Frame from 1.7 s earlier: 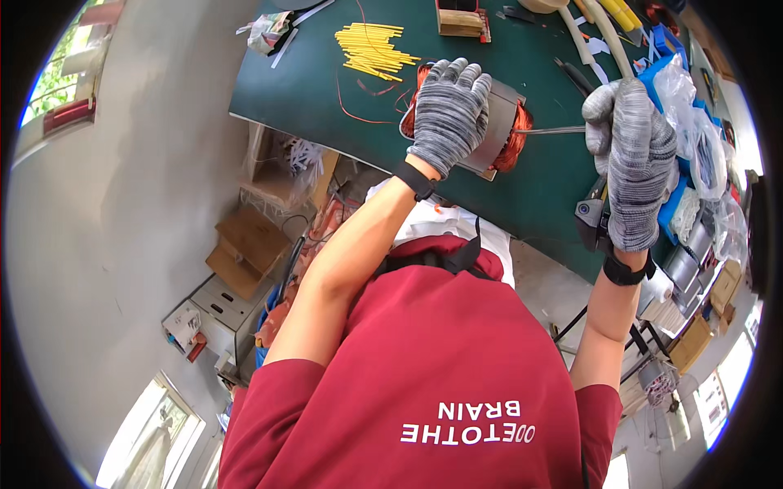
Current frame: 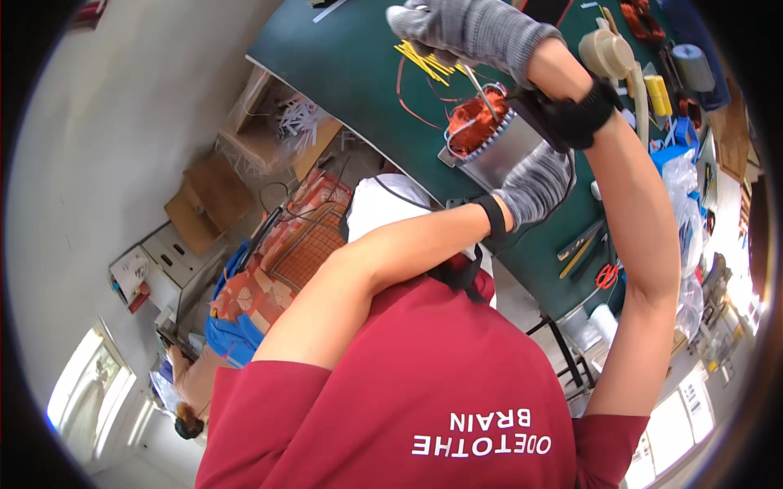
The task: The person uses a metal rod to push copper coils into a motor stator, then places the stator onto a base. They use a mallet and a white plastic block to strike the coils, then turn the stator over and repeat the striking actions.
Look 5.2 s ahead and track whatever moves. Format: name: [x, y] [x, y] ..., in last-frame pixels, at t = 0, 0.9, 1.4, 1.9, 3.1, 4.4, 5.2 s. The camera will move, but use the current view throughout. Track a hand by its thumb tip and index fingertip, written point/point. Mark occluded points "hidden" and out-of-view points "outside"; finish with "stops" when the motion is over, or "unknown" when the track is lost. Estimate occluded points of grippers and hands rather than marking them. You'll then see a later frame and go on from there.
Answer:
motor stator with copper coils: [499, 141] [485, 138] [514, 159] [512, 156] [495, 135] [487, 133] [493, 146]
thin metal rod tool: [480, 90] [509, 240] [590, 222] [552, 205] [526, 158] [582, 223] [619, 236]
left hand: [546, 162]/[542, 145] [459, 121]/[456, 124] [515, 116]/[526, 108] [522, 131]/[531, 120] [564, 175]/[570, 146] [544, 181]/[550, 163] [445, 96]/[454, 106]
right hand: [363, 37]/[407, 61] [519, 189]/[522, 199] [673, 251]/[640, 253] [575, 224]/[572, 224] [604, 152]/[564, 179] [575, 261]/[568, 260] [525, 194]/[519, 180]

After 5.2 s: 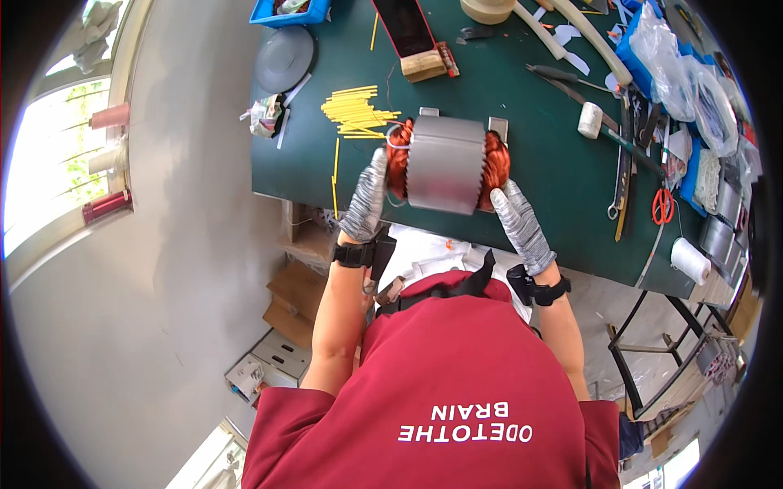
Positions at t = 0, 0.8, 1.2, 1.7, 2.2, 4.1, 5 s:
motor stator with copper coils: [447, 164] [571, 209] [570, 198] [578, 189] [596, 197] [530, 226] [513, 164]
metal roller stand: [465, 132] [465, 132] [465, 132] [462, 164] [281, 161] [278, 144] [278, 144]
left hand: [380, 151]/[401, 149] [554, 208]/[554, 204] [527, 180]/[526, 177] [447, 180]/[446, 171] [290, 177]/[284, 173] [502, 229]/[502, 229] [511, 154]/[508, 130]
right hand: [499, 190]/[493, 178] [612, 219]/[603, 209] [613, 206]/[604, 199] [625, 196]/[614, 189] [640, 210]/[636, 200] [564, 212]/[552, 218] [541, 171]/[544, 162]

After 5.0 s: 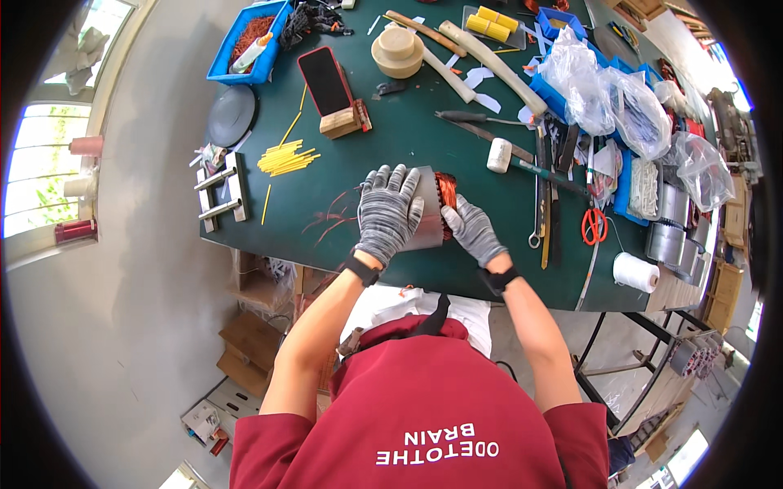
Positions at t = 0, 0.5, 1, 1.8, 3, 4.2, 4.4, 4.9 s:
motor stator with copper coils: [418, 208] [415, 197] [414, 206] [423, 229] [419, 212] [407, 174] [413, 171] [413, 205]
long white plastic mallet stick: [448, 76] [434, 65] [531, 154] [465, 230] [509, 208] [476, 158] [463, 162] [487, 168]
left hand: [412, 199]/[409, 177] [412, 172]/[411, 157] [412, 193]/[409, 170] [434, 245]/[431, 215] [421, 204]/[417, 176] [371, 175]/[356, 165] [377, 168]/[360, 156] [376, 202]/[358, 191]
right hand: [449, 212]/[455, 203] [454, 96]/[457, 74] [521, 194]/[536, 170] [479, 262]/[489, 219] [462, 250]/[483, 215] [468, 201]/[493, 164] [456, 184]/[481, 153] [471, 215]/[486, 171]

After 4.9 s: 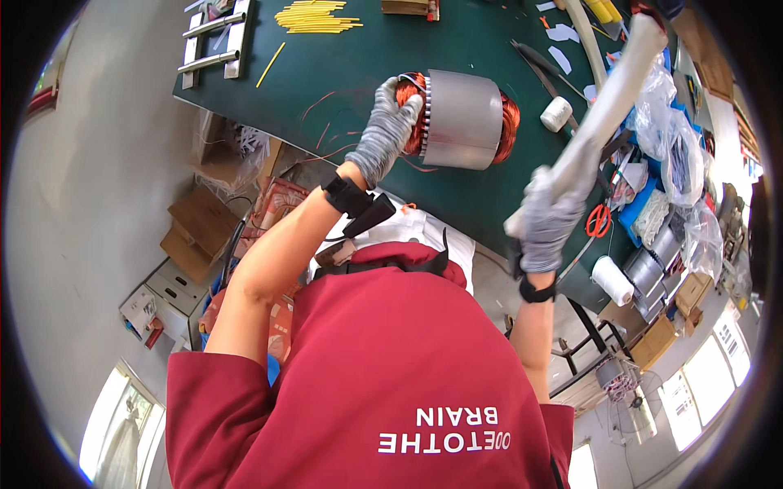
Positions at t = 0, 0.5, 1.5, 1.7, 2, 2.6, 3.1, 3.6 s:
motor stator with copper coils: [460, 120] [463, 113] [468, 91] [470, 87] [471, 74] [460, 80] [446, 118] [455, 120]
long white plastic mallet stick: [590, 134] [560, 118] [525, 108] [561, 119] [537, 93] [533, 88] [538, 123] [524, 132]
left hand: [421, 99]/[399, 79] [425, 95]/[422, 69] [422, 100]/[406, 70] [426, 94]/[421, 81] [428, 65]/[428, 61] [423, 82]/[423, 87] [406, 106]/[412, 117] [413, 109]/[416, 119]
right hand: [529, 162]/[563, 129] [531, 161]/[553, 128] [517, 148]/[534, 113] [517, 138]/[543, 102] [525, 134]/[544, 100] [513, 112]/[541, 89] [528, 169]/[549, 129] [512, 176]/[534, 144]

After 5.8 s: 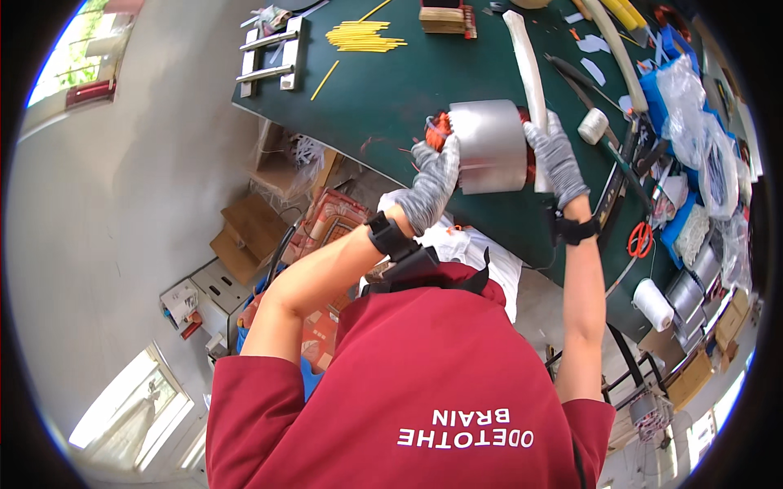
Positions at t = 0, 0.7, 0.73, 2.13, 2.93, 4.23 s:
motor stator with copper coils: [486, 147] [491, 172] [490, 175] [509, 128] [513, 116] [482, 122]
long white plastic mallet stick: [535, 100] [555, 177] [553, 182] [645, 149] [609, 122] [626, 142]
left hand: [448, 147]/[439, 143] [465, 166]/[453, 157] [465, 167]/[454, 159] [476, 108]/[475, 132] [473, 75]/[484, 96] [437, 96]/[461, 107]
right hand: [526, 124]/[531, 114] [542, 208]/[567, 186] [540, 208]/[565, 187] [589, 165]/[611, 143] [579, 162]/[597, 133] [564, 177]/[585, 141]

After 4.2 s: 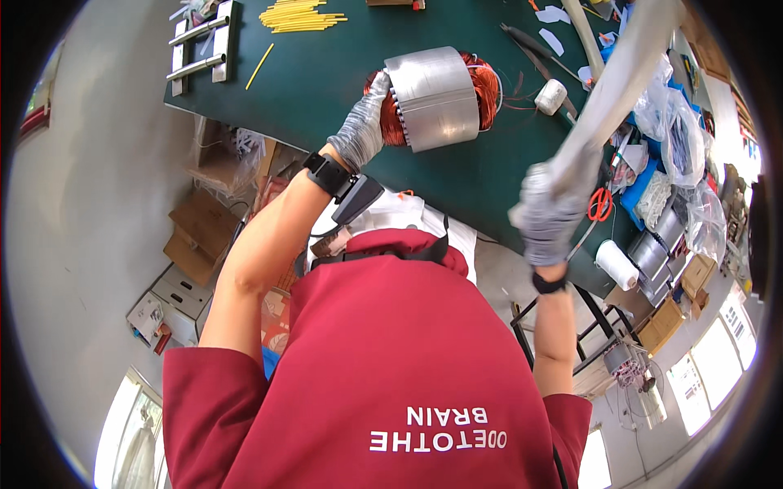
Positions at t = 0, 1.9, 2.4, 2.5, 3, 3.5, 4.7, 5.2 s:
motor stator with copper coils: [433, 99] [429, 55] [404, 107] [408, 106] [398, 89] [402, 79] [382, 52] [375, 53]
long white plastic mallet stick: [593, 122] [526, 59] [540, 102] [499, 101] [520, 52] [465, 55] [445, 36] [501, 79]
left hand: [384, 75]/[409, 84] [382, 43]/[400, 45] [343, 84]/[380, 86] [351, 81]/[388, 84] [334, 72]/[369, 73] [350, 73]/[376, 88] [322, 27]/[343, 28] [317, 32]/[346, 31]
right hand: [526, 156]/[549, 120] [501, 96]/[529, 60] [508, 150]/[537, 103] [476, 161]/[495, 121] [503, 99]/[518, 58] [466, 114]/[478, 73] [441, 94]/[453, 55] [504, 100]/[519, 77]

